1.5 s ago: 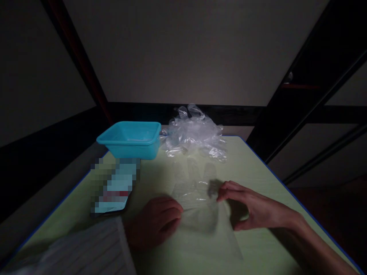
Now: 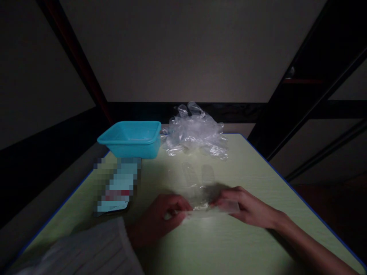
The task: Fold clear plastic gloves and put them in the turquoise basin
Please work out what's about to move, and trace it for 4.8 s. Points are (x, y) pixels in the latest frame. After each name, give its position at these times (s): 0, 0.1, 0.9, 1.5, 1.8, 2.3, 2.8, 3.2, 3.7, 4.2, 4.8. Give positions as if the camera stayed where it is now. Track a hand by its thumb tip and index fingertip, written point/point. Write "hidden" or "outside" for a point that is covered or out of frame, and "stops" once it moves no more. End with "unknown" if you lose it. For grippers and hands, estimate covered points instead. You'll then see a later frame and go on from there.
clear plastic glove: (201, 199) (201, 192) (193, 190) (195, 190) (195, 190) (198, 188) stops
left hand: (186, 213)/(187, 219) (188, 202)/(185, 205) (171, 201)/(168, 186) (174, 211)/(173, 181) (175, 209)/(174, 180) (175, 205)/(171, 178) (180, 210)/(174, 179) (180, 208)/(176, 179) (180, 208)/(176, 180) (177, 205)/(180, 189) (194, 251)/(201, 203)
right hand: (218, 206)/(216, 212) (216, 201)/(215, 206) (211, 188)/(214, 190) (211, 187)/(214, 186) (213, 186)/(216, 189) (215, 187)/(218, 180) (221, 184)/(219, 178) (224, 185)/(220, 177) (226, 187)/(220, 179) (224, 186)/(219, 183) unknown

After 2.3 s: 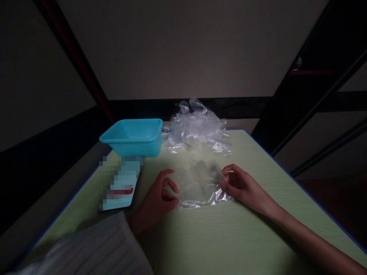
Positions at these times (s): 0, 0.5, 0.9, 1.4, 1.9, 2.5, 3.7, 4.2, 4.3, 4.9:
left hand: (178, 202)/(174, 176) (183, 208)/(177, 177) (183, 206)/(178, 177) (183, 205)/(178, 177) (180, 203)/(183, 187) (199, 247)/(204, 200) (183, 217)/(188, 214) (180, 208)/(181, 211) (179, 205)/(179, 207) (172, 190)/(176, 185)
right hand: (219, 184)/(222, 177) (224, 181)/(222, 175) (227, 182)/(223, 174) stops

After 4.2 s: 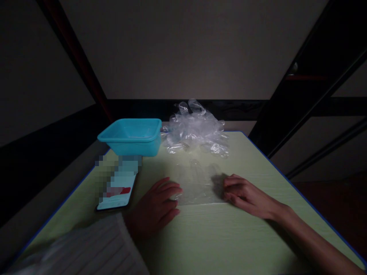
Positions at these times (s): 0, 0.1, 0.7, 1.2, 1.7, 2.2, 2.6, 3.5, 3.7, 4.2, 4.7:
clear plastic glove: (198, 184) (198, 184) (200, 185) (198, 193) (198, 192) (199, 182) (199, 181) (198, 177) (197, 178) (195, 178) (204, 187)
left hand: (177, 207)/(178, 210) (176, 204)/(177, 207) (169, 189)/(174, 184) (170, 191)/(177, 185) (170, 191)/(178, 186) (170, 193)/(177, 185) (170, 193)/(177, 189) (171, 192)/(177, 189) (172, 189)/(176, 190) (170, 183)/(175, 186) (170, 187)/(176, 189)
right hand: (224, 195)/(237, 208) (223, 196)/(237, 210) (217, 226)/(206, 223) (208, 252)/(192, 229) (211, 254)/(190, 223) (216, 211)/(204, 198) (213, 210)/(207, 204) (214, 195)/(213, 201) (216, 196)/(211, 200) (220, 192)/(214, 191) (233, 188)/(229, 194)

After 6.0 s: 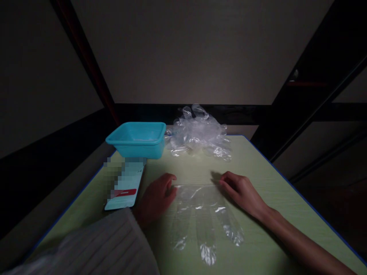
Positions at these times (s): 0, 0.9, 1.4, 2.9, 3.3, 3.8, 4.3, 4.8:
clear plastic glove: (202, 218) (202, 217) (202, 218) (195, 204) (195, 203) (193, 196) (192, 192) (192, 192)
left hand: (173, 188)/(176, 186) (185, 214)/(196, 193) (177, 200)/(185, 191) (171, 194)/(182, 184) (172, 198)/(184, 191) (173, 193)/(181, 181) (171, 193)/(181, 180) (178, 208)/(190, 204)
right hand: (219, 180)/(221, 188) (215, 217)/(200, 190) (219, 204)/(206, 186) (225, 189)/(212, 188) (227, 192)/(208, 189) (227, 193)/(209, 190) (220, 205)/(211, 209) (222, 206)/(211, 211)

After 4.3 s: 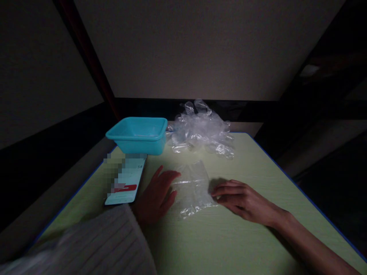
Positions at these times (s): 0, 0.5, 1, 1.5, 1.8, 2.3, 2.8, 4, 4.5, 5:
clear plastic glove: (193, 189) (193, 189) (192, 189) (192, 188) (193, 186) (194, 184) (195, 187) (200, 190) (200, 182) (197, 181)
left hand: (172, 190)/(182, 177) (179, 204)/(191, 201) (179, 204)/(191, 200) (180, 203)/(192, 201) (183, 213)/(193, 199) (182, 200)/(186, 203) (182, 202)/(188, 206) (174, 205)/(184, 182) (175, 191)/(179, 173) (174, 190)/(177, 172)
right hand: (222, 203)/(213, 207) (224, 204)/(212, 209) (219, 207)/(211, 206) (218, 203)/(213, 204) (219, 197)/(214, 199) (219, 198)/(217, 204) (215, 200)/(205, 190) (221, 191)/(219, 196) (215, 179)/(220, 189) (215, 179)/(213, 176)

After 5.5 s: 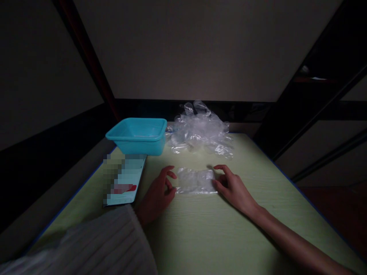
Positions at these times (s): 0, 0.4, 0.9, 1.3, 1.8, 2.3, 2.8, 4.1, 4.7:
left hand: (172, 190)/(175, 171) (172, 189)/(175, 170) (170, 189)/(173, 168) (174, 190)/(177, 174) (176, 191)/(180, 175) (176, 187)/(176, 171) (191, 233)/(196, 195) (191, 239)/(200, 200) (189, 215)/(195, 204)
right hand: (214, 180)/(211, 171) (206, 192)/(199, 176) (203, 201)/(198, 177) (214, 181)/(207, 165) (220, 177)/(212, 166) (217, 182)/(209, 178) (215, 187)/(208, 190) (215, 192)/(206, 193) (208, 196)/(210, 200)

